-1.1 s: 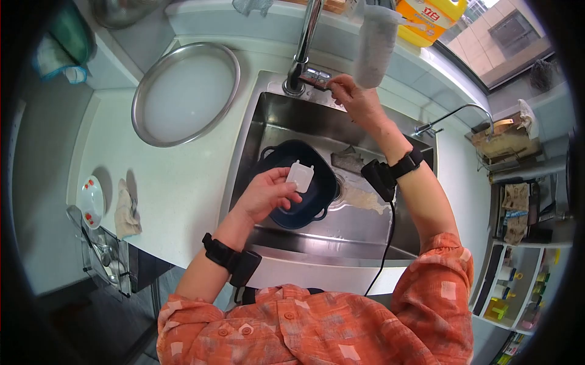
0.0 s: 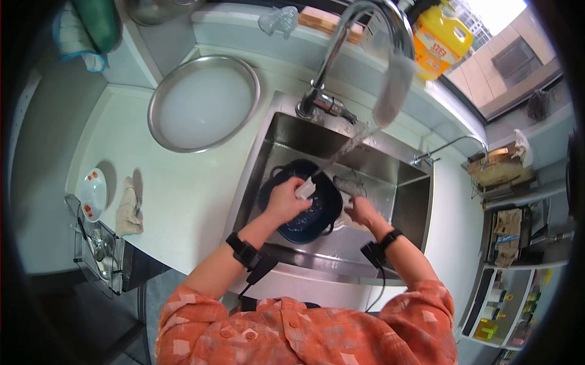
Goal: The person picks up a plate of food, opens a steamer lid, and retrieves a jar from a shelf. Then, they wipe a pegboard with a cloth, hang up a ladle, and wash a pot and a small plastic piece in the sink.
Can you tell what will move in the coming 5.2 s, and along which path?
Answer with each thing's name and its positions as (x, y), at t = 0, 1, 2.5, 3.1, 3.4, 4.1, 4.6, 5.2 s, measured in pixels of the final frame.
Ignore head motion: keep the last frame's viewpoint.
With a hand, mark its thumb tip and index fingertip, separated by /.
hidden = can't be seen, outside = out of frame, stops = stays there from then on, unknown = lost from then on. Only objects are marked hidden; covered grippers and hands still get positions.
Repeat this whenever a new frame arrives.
small white plastic piece: (305, 189) (240, 215) (315, 233) (317, 229) (280, 239) (251, 238) (248, 241) (244, 232)
silver mesh dishcloth: (279, 20) (281, 21) (310, 206) (428, 129) (437, 53) (334, 182) (429, 56) (430, 27)
left hand: (309, 202)/(304, 185) (237, 234)/(240, 210) (312, 225)/(319, 224) (309, 229)/(316, 219) (272, 242)/(278, 229) (243, 240)/(249, 227) (242, 243)/(246, 230) (238, 235)/(241, 223)
right hand: (346, 211)/(348, 201) (266, 35)/(271, 33) (317, 218)/(314, 217) (436, 123)/(432, 119) (451, 44)/(451, 40) (342, 163)/(332, 159) (454, 35)/(448, 37) outside/(441, 5)

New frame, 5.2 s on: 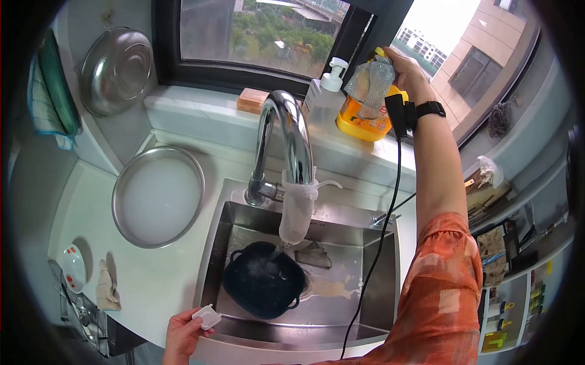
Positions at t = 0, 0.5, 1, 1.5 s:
small white plastic piece: (207, 317) (213, 310) (232, 293) (250, 316)
silver mesh dishcloth: (370, 85) (368, 84) (358, 203) (244, 305)
left hand: (201, 319)/(203, 309) (204, 313)/(209, 302) (221, 299)/(233, 292) (243, 310)/(253, 309)
right hand: (382, 46)/(379, 56) (385, 49)/(381, 57) (379, 182)/(368, 175) (252, 310)/(244, 300)

